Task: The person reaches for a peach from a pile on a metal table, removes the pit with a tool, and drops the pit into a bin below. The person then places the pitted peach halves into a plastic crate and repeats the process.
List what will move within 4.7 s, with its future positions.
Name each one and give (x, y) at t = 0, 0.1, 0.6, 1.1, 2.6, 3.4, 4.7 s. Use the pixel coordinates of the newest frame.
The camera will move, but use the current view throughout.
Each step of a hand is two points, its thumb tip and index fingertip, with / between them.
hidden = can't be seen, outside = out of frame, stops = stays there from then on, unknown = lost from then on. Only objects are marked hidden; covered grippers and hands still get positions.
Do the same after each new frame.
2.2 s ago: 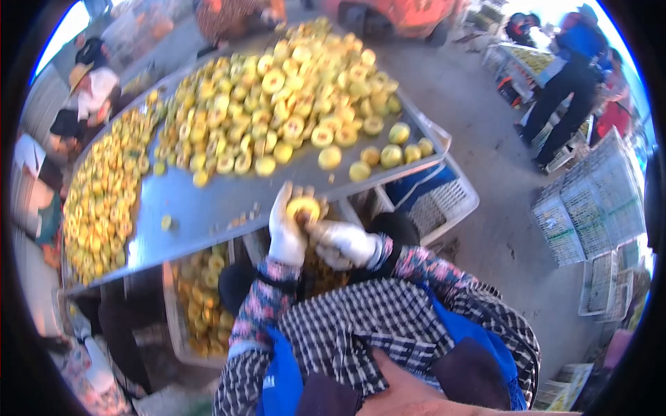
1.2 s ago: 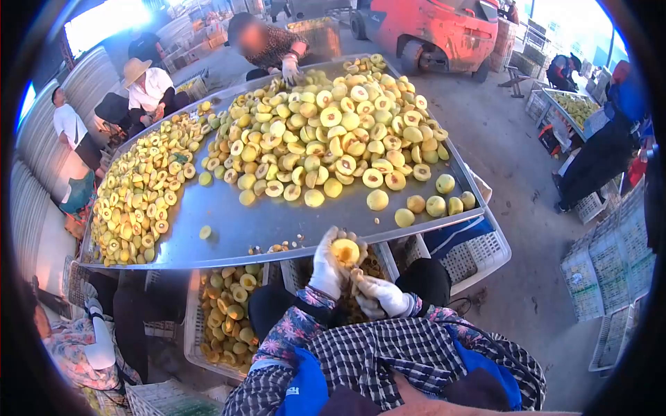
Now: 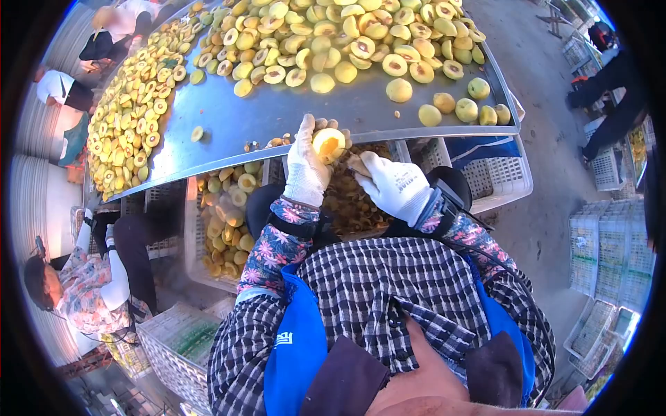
pitting tool: (356, 163) (347, 166) (380, 193) (379, 197) (360, 155) (383, 168) (397, 157)
yellow peach half: (323, 83) (323, 83) (323, 83) (329, 78) (356, 139) hidden hidden
yellow peach half: (346, 72) (346, 72) (346, 72) (346, 72) (346, 72) (346, 72) (346, 96)
left hand: (307, 118)/(321, 126) (312, 119)/(325, 127) (231, 159)/(218, 151) (333, 92)/(335, 80) (324, 121)/(349, 115) (347, 132)/(346, 141) (332, 77)/(356, 83)
right hand: (360, 180)/(364, 164) (355, 179)/(359, 163) (385, 204)/(392, 194) (384, 209)/(389, 196) (362, 171)/(371, 161) (386, 180)/(380, 186) (394, 175)/(391, 161)

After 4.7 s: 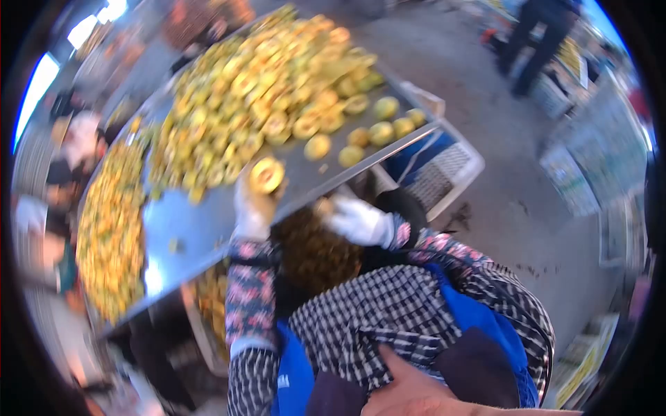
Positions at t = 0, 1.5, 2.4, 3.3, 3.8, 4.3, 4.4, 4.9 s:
pitting tool: (325, 207) (307, 222) (330, 259) (309, 232) (297, 205) (305, 226) (304, 222) (331, 246)
yellow peach half: (266, 175) (297, 209) hidden hidden hidden hidden hidden hidden
yellow peach half: hidden hidden hidden (244, 194) (281, 194) (296, 206) (292, 205) hidden
left hand: (246, 166)/(268, 161) (279, 191)/(295, 194) (202, 245)/(188, 236) (237, 193)/(240, 178) (250, 184)/(273, 177) (272, 185)/(292, 193) (263, 186)/(284, 193) (199, 239)/(185, 234)
right hand: (328, 223)/(323, 212) (305, 225)/(310, 238) (338, 267)/(334, 252) (321, 245)/(311, 233) (304, 220)/(305, 201) (311, 221)/(311, 242) (319, 222)/(317, 245) (336, 256)/(346, 247)

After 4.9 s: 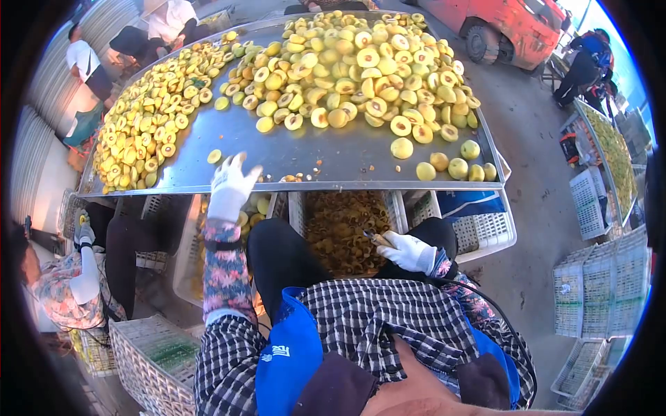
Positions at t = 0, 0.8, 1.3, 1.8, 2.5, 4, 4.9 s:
pitting tool: (378, 239) (375, 232) (355, 174) (360, 191) (365, 199) (361, 244) (372, 183)
yellow peach half: (319, 118) (319, 126) (344, 160) (351, 173) (367, 184) hidden hidden
yellow peach half: (293, 122) (293, 122) (293, 122) (293, 122) (293, 122) (296, 154) (365, 170)
left hand: (259, 166)/(246, 153) (318, 121)/(319, 117) (317, 134)/(342, 140) (330, 141)/(355, 156) (356, 155)/(369, 168) (302, 152)/(291, 142) (347, 139)/(364, 152)
right hand: (379, 250)/(387, 247) (373, 241)/(376, 232) (356, 189)/(367, 176) (361, 205)/(368, 192) (376, 203)/(365, 220) (363, 256)/(363, 248) (373, 200)/(385, 186)

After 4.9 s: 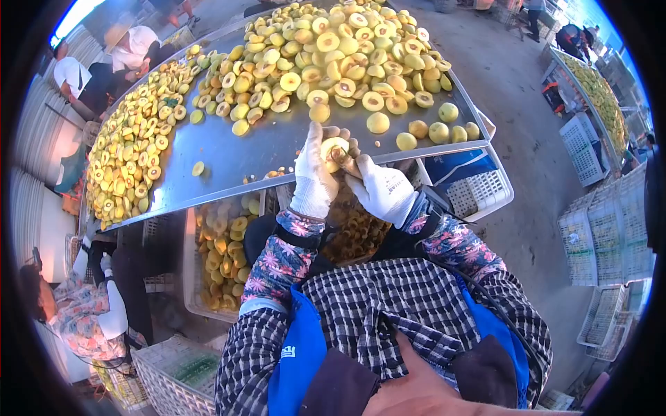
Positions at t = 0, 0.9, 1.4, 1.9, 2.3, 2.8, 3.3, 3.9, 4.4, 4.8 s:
pitting tool: (347, 163) (352, 179) (367, 214) (362, 222) (360, 177) (341, 162) (341, 174) (337, 184) (329, 208) (341, 224)
yellow peach half: (334, 152) (343, 164) hidden hidden hidden hidden hidden hidden hidden hidden
yellow peach half: (319, 112) (319, 112) (319, 112) (317, 99) (313, 127) (330, 151) (328, 158) (332, 164) (283, 184) hidden
left hand: (313, 125)/(332, 134) (329, 138)/(343, 149) (270, 171)/(271, 170) (329, 122)/(327, 105) (298, 110)/(320, 113) (300, 134)/(330, 131) (294, 141)/(326, 138) (307, 143)/(328, 151) (267, 172)/(279, 173) (241, 242)/(215, 230)
right hand: (351, 180)/(360, 164) (353, 188)/(351, 188) (373, 225)/(374, 222) (368, 233)/(366, 216) (363, 194)/(364, 179) (342, 182)/(352, 169) (342, 190)/(351, 172) (339, 194)/(337, 197) (341, 205)/(335, 223) (344, 230)/(346, 233)

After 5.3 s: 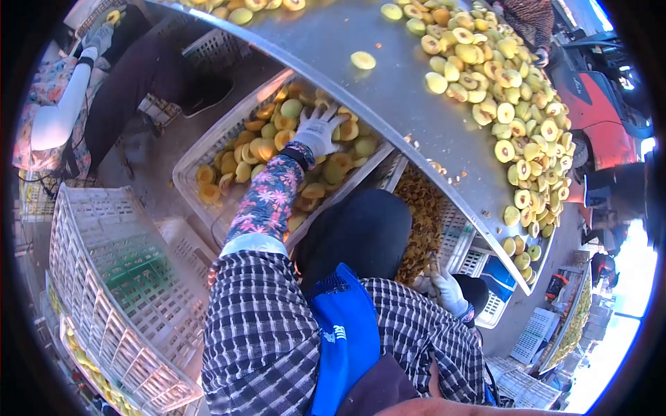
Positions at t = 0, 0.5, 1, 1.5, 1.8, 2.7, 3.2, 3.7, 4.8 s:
pitting tool: (434, 266) (423, 268) (422, 267) (425, 267) (426, 269) (453, 253) (450, 270) (487, 258) (513, 254)
yellow peach half: (363, 60) (363, 60) (363, 60) (363, 60) (363, 60) (422, 94) (447, 112) (521, 183) (520, 237)
left hand: (339, 146)/(341, 113) (279, 202)/(265, 179) (261, 167)/(250, 139) (231, 170)/(226, 169) (357, 59)/(346, 50) (457, 105)/(460, 80) (453, 121)/(452, 103) (531, 167)/(529, 178) (534, 202)/(528, 224)
right hand: (432, 272)/(428, 272) (419, 272)/(418, 275) (420, 272)/(417, 275) (422, 277)/(421, 280) (423, 277)/(419, 279) (450, 269)/(447, 262) (446, 280)/(441, 271) (481, 272)/(478, 265) (512, 265)/(498, 259)

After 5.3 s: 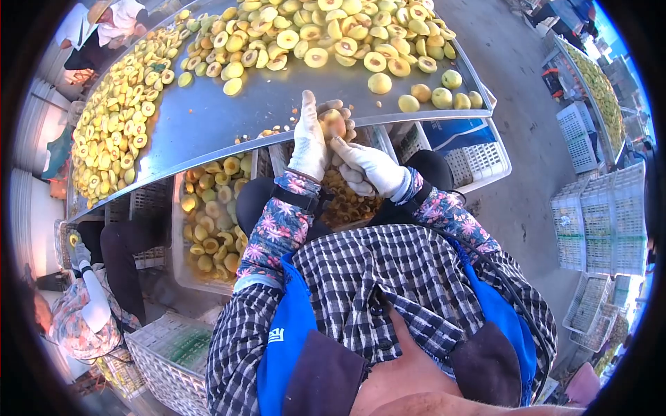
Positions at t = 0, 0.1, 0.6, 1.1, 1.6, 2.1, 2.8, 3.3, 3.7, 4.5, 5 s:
pitting tool: (339, 145) (344, 148) (359, 186) (350, 178) (334, 140) (361, 154) (337, 141) (347, 152) (358, 158) (330, 151) (350, 169)
yellow peach half: (332, 125) (335, 123) (248, 154) (214, 192) (315, 142) (301, 135) (320, 137) (322, 143) (305, 141) (307, 139) (310, 146)
left hand: (303, 91)/(336, 107) (306, 92)/(340, 107) (207, 147)/(238, 135) (181, 187)/(205, 175) (300, 123)/(312, 123) (296, 140)/(294, 128) (308, 139)/(304, 130) (317, 144)/(314, 134) (296, 138)/(293, 127) (298, 137)/(292, 128) (295, 146)/(295, 139)
right hand: (343, 142)/(338, 163) (348, 143)/(340, 166) (366, 196)/(367, 182) (355, 190)/(357, 174) (342, 154)/(343, 131) (364, 164)/(364, 151) (348, 158)/(349, 139) (360, 169)/(358, 150) (369, 175)/(369, 159) (338, 165)/(341, 150) (361, 184)/(360, 173)

